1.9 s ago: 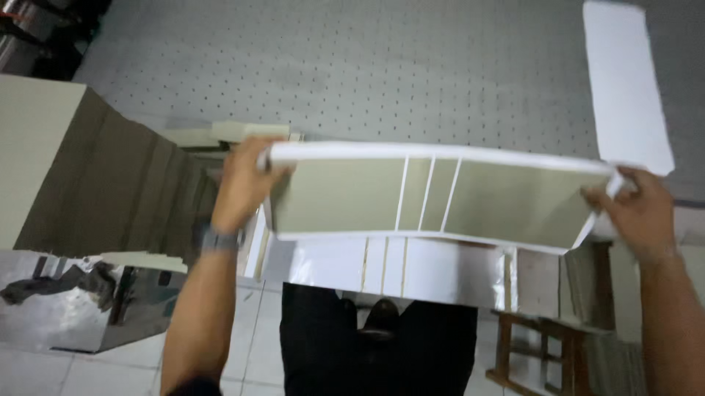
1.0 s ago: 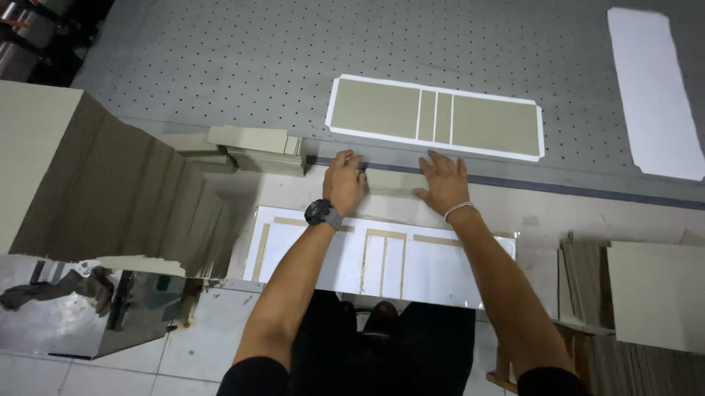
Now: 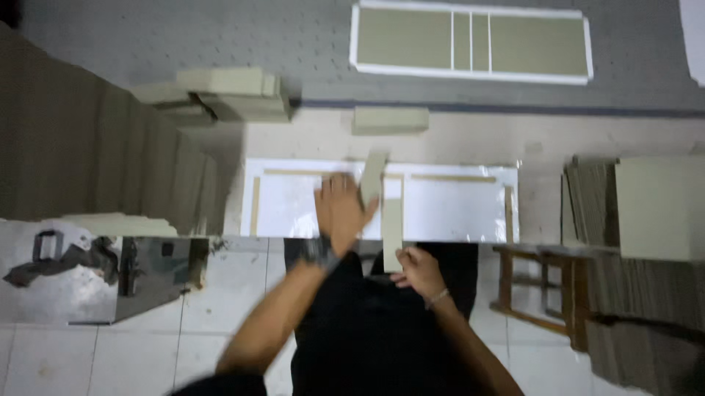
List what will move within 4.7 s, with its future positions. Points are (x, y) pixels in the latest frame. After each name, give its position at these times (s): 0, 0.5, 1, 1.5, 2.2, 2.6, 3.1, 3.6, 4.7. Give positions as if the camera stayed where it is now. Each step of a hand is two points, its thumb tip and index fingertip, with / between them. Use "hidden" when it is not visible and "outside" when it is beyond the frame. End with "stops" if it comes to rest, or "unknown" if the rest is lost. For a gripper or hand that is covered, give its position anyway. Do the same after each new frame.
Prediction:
narrow grey cardboard strip: (392, 233) (391, 232) (391, 217) stops
narrow grey cardboard strip: (371, 181) (370, 231) (371, 216) stops
grey cardboard panel: (666, 208) (666, 208) (666, 208) (666, 208) outside (704, 366) (506, 267) (461, 222) (459, 214)
grey cardboard panel: hidden hidden hidden hidden outside (687, 206) (522, 165) (308, 222) (308, 210)
left hand: (378, 200)/(349, 177) (375, 263)/(359, 223) (372, 262)/(374, 208) (389, 254)/(381, 208) (668, 171)/(652, 152) (649, 249)/(638, 233) (423, 180)/(502, 167) (281, 254)/(306, 242) (291, 246)/(310, 227)
right hand: (396, 252)/(397, 254) (406, 258)/(417, 257) (385, 225)/(393, 197) (448, 234)/(468, 207) outside (658, 387)/(702, 383) (510, 293)/(496, 273) (455, 255)/(434, 228) (350, 227)/(354, 196)

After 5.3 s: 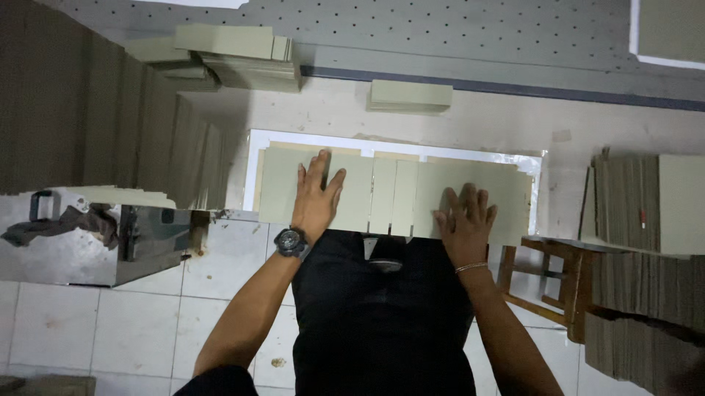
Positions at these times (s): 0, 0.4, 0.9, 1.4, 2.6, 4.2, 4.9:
grey cardboard panel: (471, 201) (473, 200) (452, 176) (452, 176) (452, 176) hidden hidden
red cover paper with white back: (204, 3) (204, 3) (204, 3) (204, 3) outside (436, 185) (396, 213)
left hand: (339, 186)/(344, 170) (341, 181)/(345, 170) (338, 161)/(340, 149) (325, 92)/(327, 80) (354, 24)/outside (271, 148)/(249, 142) (265, 170)/(252, 163)
right hand: (436, 212)/(450, 189) (438, 207)/(443, 188) (427, 122)/(436, 105) outside outside (619, 171)/(629, 186) (533, 204)/(547, 193)

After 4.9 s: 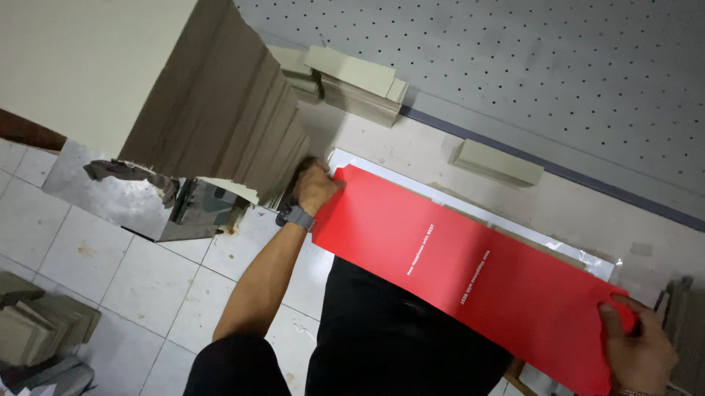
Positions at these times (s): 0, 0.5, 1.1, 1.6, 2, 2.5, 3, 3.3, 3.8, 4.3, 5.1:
red cover paper with white back: (452, 266) (447, 261) (441, 255) (443, 253) (450, 255) (452, 254) (452, 254) (452, 254) (452, 254) (454, 256) (689, 94)
left hand: (341, 186)/(329, 174) (338, 185)/(327, 187) (343, 184)/(325, 174) (344, 183)/(326, 174) (360, 182)/(354, 153) (387, 207)/(382, 175) (388, 207)/(383, 175) (388, 207)/(384, 174) (386, 209)/(382, 178) (334, 246)/(359, 222) outside
right hand: (603, 307)/(621, 301) (605, 299)/(609, 289) (581, 275)/(594, 271) (578, 275)/(592, 271) (573, 269)/(627, 266) (398, 235)/(428, 211) (468, 251)/(504, 237) (419, 235)/(450, 212) (430, 255)/(471, 224) (556, 335)/(557, 316) outside

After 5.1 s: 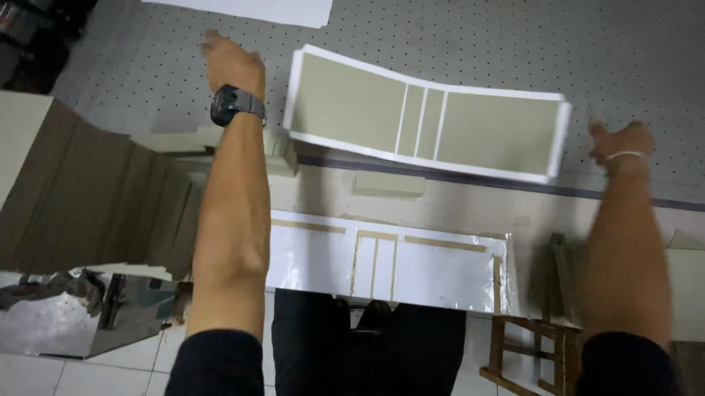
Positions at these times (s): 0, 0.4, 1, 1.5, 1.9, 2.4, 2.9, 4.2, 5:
narrow grey cardboard strip: (389, 181) (389, 181) (455, 211) (391, 279) (380, 291) (383, 281) stops
narrow grey cardboard strip: hidden hidden (396, 186) (362, 262) (358, 285) (363, 273) stops
grey cardboard panel: (687, 291) (687, 291) (687, 291) (687, 291) (687, 291) (687, 291) (687, 291) (667, 297) outside
left hand: (252, 50)/(203, 31) (339, 154)/(335, 145) (387, 197)/(383, 173) (367, 278)/(342, 274) (365, 301)/(343, 284) (359, 317)/(362, 265) (378, 320)/(380, 262) (628, 365)/(660, 308) (626, 320)/(657, 283)
right hand: (594, 127)/(632, 128) (407, 199)/(411, 171) (455, 238)/(475, 229) (386, 298)/(400, 280) (375, 313)/(384, 293) (380, 280)/(389, 255) (383, 266)/(390, 244) (656, 336)/(661, 308) outside

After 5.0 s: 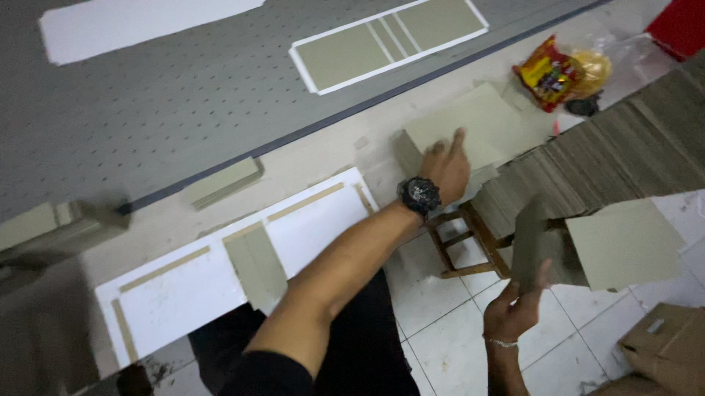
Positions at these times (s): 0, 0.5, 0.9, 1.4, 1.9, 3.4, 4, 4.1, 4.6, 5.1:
grey cardboard panel: (530, 244) (345, 245) (327, 231) (319, 228) (313, 229) (313, 229) (317, 228) (321, 226) (320, 226) (312, 224)
grey cardboard panel: (468, 132) (266, 183) (170, 310) (183, 305) (186, 300) (180, 296) (180, 300) (180, 300) (182, 295) (170, 293)
left hand: (460, 170)/(460, 129) (253, 218)/(263, 196) (141, 364)/(164, 339) (159, 354)/(179, 332) (164, 347)/(182, 324) (249, 259)/(237, 236) (214, 255)/(205, 235) (202, 268)/(195, 250) (213, 273)/(208, 262) (255, 275)/(231, 243)
right hand: (519, 281)/(547, 263) (350, 281)/(331, 276) (335, 260)/(311, 262) (332, 266)/(314, 260) (227, 291)/(222, 259) (270, 260)/(263, 238) (284, 227)/(282, 205) (296, 225)/(291, 207) (302, 231)/(295, 224) (266, 267)/(257, 237)

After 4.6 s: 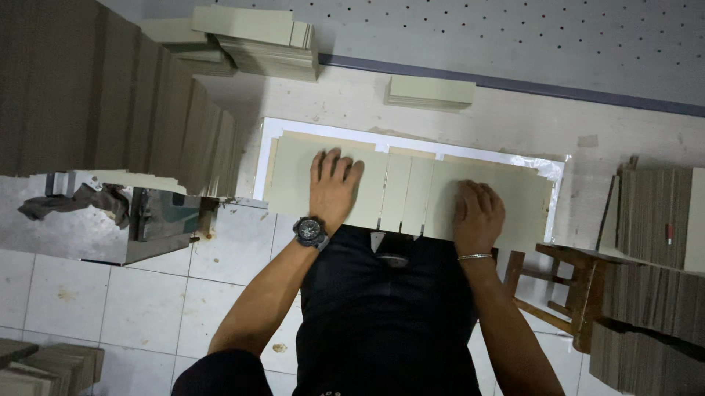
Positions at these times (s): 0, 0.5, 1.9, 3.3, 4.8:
white-backed cover paper: outside outside outside outside (418, 26)
left hand: (358, 175)/(360, 163) (400, 207)/(399, 164) (356, 119)/(358, 90) (389, 8)/outside (500, 65)/(529, 19)
right hand: (462, 194)/(461, 183) (412, 206)/(422, 173) (439, 28)/(430, 22) (428, 4)/outside (527, 74)/(542, 19)

